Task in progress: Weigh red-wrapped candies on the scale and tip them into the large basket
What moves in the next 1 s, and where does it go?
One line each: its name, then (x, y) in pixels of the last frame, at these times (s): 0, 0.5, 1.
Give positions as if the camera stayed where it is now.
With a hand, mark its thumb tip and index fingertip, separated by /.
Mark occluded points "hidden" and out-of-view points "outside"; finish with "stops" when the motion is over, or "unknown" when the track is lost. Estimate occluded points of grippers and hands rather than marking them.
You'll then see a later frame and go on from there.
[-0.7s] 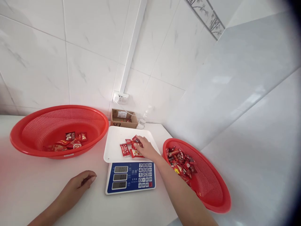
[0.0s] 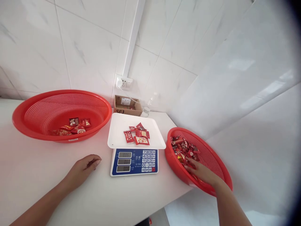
right hand: (184, 165)/(183, 156) (186, 168)/(183, 161) (197, 158)/(196, 151)

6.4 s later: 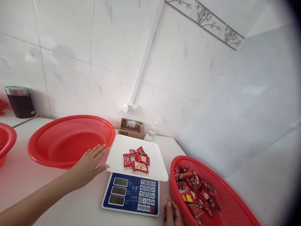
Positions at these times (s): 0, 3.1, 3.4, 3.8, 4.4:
red candy packet with dark print: (141, 151) (150, 150) (153, 153) (151, 157) (117, 133)
left hand: (108, 164)/(109, 149) (152, 166)/(151, 153) (154, 161)/(154, 151) (151, 161)/(149, 156) (121, 133)/(116, 134)

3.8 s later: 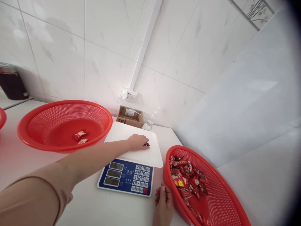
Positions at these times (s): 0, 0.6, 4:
red candy packet with dark print: (147, 144) (112, 119) hidden
left hand: (147, 149)/(146, 144) (117, 120)/(112, 121) unknown
right hand: (163, 186)/(161, 185) (163, 186)/(161, 184) (168, 152)/(172, 141)

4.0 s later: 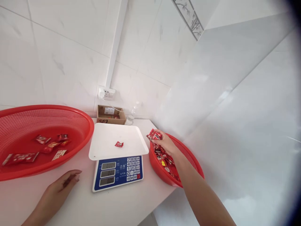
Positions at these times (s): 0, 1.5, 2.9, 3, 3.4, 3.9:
handful of red candy packets: (155, 136) (132, 137) (125, 143) (126, 143) (129, 142) (121, 138)
right hand: (152, 140)/(153, 131) (129, 138)/(132, 131) (123, 147)/(122, 141) (125, 147)/(123, 141) (128, 145)/(126, 139) (119, 145)/(116, 138)

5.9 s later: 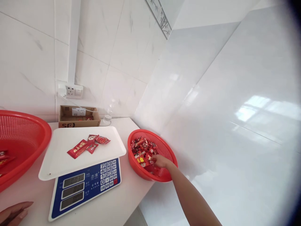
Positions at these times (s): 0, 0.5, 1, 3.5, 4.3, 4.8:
small orange-red candy: hidden (153, 151) (105, 145) (97, 153) stops
flat red candy packet: hidden hidden hidden (131, 144) (86, 157) (86, 157)
right hand: (155, 167)/(152, 163) (153, 149)/(152, 147) (107, 142)/(107, 137) (131, 145)/(128, 144) (132, 178)/(131, 176) (127, 182)/(127, 179)

